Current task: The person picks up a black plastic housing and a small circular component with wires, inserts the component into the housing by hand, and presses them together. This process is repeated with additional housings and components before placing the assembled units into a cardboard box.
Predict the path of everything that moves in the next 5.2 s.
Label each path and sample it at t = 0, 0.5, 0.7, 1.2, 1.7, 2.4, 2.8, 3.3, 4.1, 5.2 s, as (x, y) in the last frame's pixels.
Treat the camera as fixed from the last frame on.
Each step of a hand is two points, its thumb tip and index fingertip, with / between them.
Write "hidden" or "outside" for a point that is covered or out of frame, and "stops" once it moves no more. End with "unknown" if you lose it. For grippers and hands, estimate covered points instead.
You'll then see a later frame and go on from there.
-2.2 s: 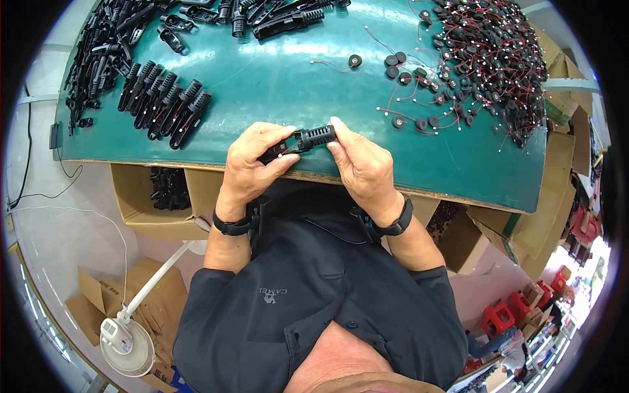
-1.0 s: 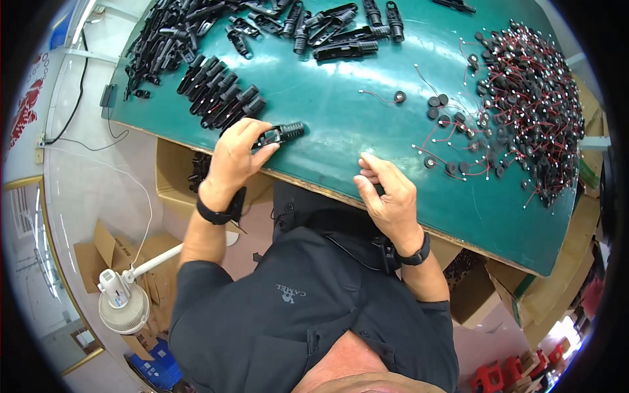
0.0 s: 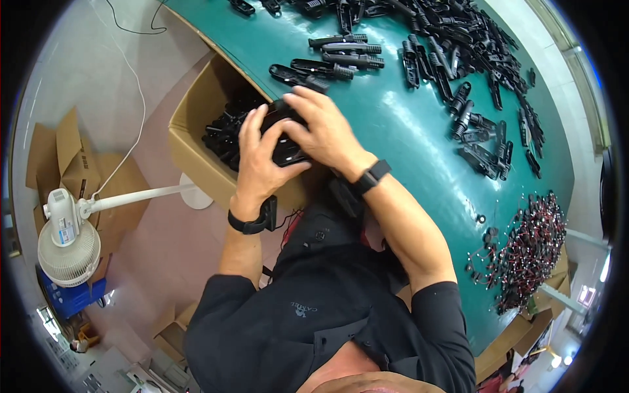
bunch of black plastic housings: (332, 59) (325, 56) (288, 67) hidden hidden hidden hidden hidden hidden hidden
black plastic housing: (477, 162) (477, 162) (477, 162) (477, 162) (477, 162) (472, 161) (430, 203) (443, 202) (439, 199) (440, 196)
round black component with red wires: (481, 218) (481, 218) (481, 218) (481, 218) (481, 218) (481, 218) (481, 218) (474, 224) (447, 245) (459, 247)
left hand: (302, 163)/(286, 120) (285, 117)/(264, 77) (286, 111)/(273, 72) (249, 151)/(236, 136) (246, 141)/(236, 129) (361, 165)/(364, 140) (403, 199)/(427, 181) (423, 215)/(449, 200) (432, 235)/(431, 229) (433, 207)/(445, 188)
right hand: (288, 127)/(290, 97) (328, 56)/(338, 37) (285, 76)/(294, 55) (248, 122)/(243, 98) (344, 86)/(352, 65) (469, 165)/(478, 153) (449, 205)/(456, 192) (467, 226)/(476, 218) (441, 252)/(453, 245) (451, 247)/(458, 238)

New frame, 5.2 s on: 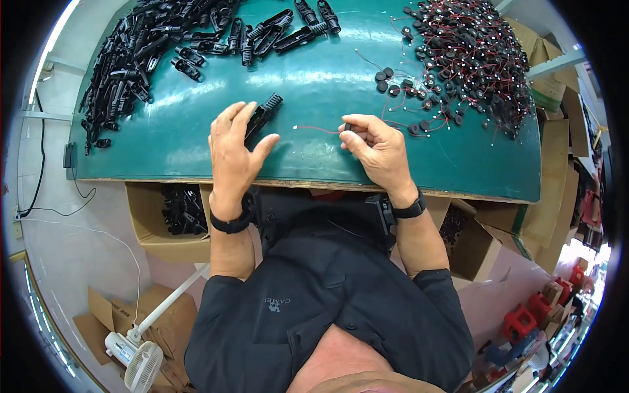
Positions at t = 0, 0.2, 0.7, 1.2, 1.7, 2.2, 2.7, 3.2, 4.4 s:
black plastic housing: (261, 117) (263, 121) (251, 142) (252, 147) (254, 148) (257, 148) (260, 147) (273, 146) (287, 151)
round black component with red wires: (348, 128) (356, 125) (349, 134) (311, 146) (305, 147) (306, 147) (307, 148) (310, 138) (318, 138)
left hand: (271, 129)/(257, 108) (262, 136)/(250, 114) (260, 151)/(248, 130) (258, 154)/(247, 132) (260, 156)/(249, 133) (261, 157)/(251, 134) (262, 156)/(255, 134) (271, 158)/(266, 135) (283, 169)/(280, 141)
right hand: (344, 136)/(342, 121) (352, 130)/(352, 115) (340, 140)/(346, 115) (308, 155)/(310, 129) (305, 155)/(305, 129) (307, 157)/(305, 133) (305, 157)/(304, 133) (306, 150)/(307, 128) (314, 146)/(316, 130)

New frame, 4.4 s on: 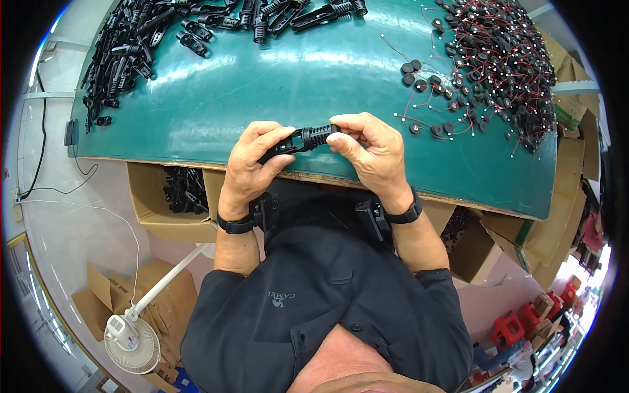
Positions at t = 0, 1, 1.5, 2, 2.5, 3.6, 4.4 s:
black plastic housing: (298, 141) (311, 137) (309, 140) (275, 117) (143, 174) hidden hidden
round black component with red wires: (334, 131) (343, 122) (341, 129) hidden hidden hidden hidden
black plastic housing: (320, 16) (320, 16) (320, 16) (320, 16) (320, 16) (305, 120) (296, 128)
round black component with red wires: (416, 128) (416, 128) (416, 128) (416, 128) (416, 128) (418, 121) (396, 113)
right hand: (328, 139)/(332, 121) (333, 149)/(347, 108) (332, 154)/(343, 115) (337, 158)/(343, 130) (380, 149)/(385, 129) (402, 124)/(408, 109) (394, 121)/(392, 101)

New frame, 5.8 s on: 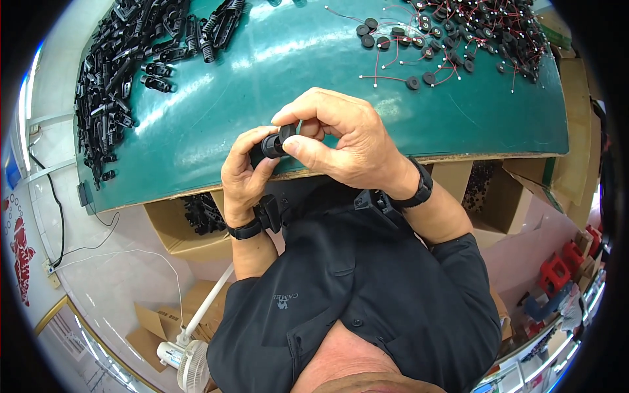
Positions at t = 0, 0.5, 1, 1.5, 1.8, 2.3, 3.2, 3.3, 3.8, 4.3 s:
black plastic housing: (267, 147) (277, 145) (279, 147) (281, 146) (280, 145) (282, 146) (283, 149) (283, 148) (286, 141) (285, 141)
round black component with red wires: (288, 133) (307, 121) (312, 121) (309, 119) (307, 121) (313, 122) (310, 130) (310, 129) (313, 119) (310, 120)
right hand: (293, 144)/(279, 124) (313, 128)/(297, 111) (314, 133)/(311, 116) (315, 130)/(314, 115) (315, 129)/(313, 116) (321, 127)/(307, 113) (322, 135)/(308, 126) (321, 136)/(308, 125) (321, 141)/(312, 112) (321, 144)/(310, 111)

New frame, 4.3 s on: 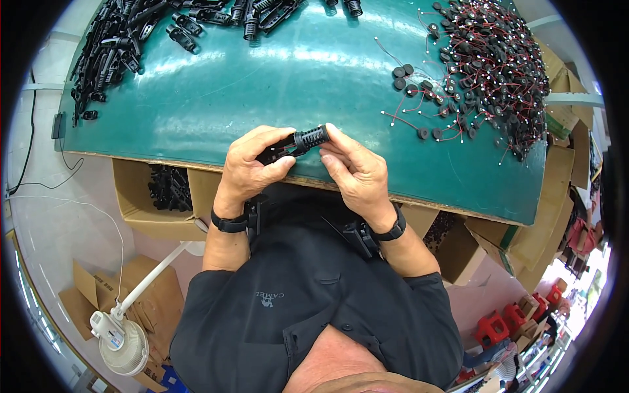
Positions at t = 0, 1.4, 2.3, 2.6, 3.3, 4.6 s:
black plastic housing: (294, 144) (154, 188) hidden hidden hidden hidden
black plastic housing: (277, 17) (277, 17) (277, 17) (277, 17) (280, 107) (277, 129)
round black component with red wires: (423, 133) (423, 133) (423, 133) (423, 133) (423, 133) (389, 128)
left hand: (292, 161)/(291, 130) (167, 189)/(154, 183) (268, 151)/(260, 136) (270, 147)/(262, 135) (281, 138)/(268, 106) (276, 143)/(272, 116)
right hand: (324, 158)/(327, 125) (336, 157)/(334, 132) (397, 129)/(404, 106) (326, 73)/(328, 50) (300, 121)/(291, 114) (375, 129)/(378, 113)

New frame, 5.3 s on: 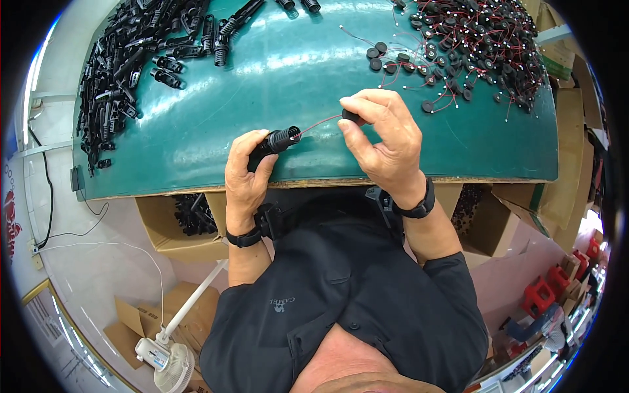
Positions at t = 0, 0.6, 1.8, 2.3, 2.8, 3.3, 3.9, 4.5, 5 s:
black plastic housing: (273, 145) (279, 143) (276, 141) (276, 142) (276, 143) (282, 144) (287, 145) stops
round black component with red wires: (351, 115) (323, 122) (332, 126) (334, 127) (336, 128) (317, 130) (300, 132) stops
right hand: (344, 120)/(345, 101) (331, 125)/(330, 107) (331, 130)/(331, 112) unknown

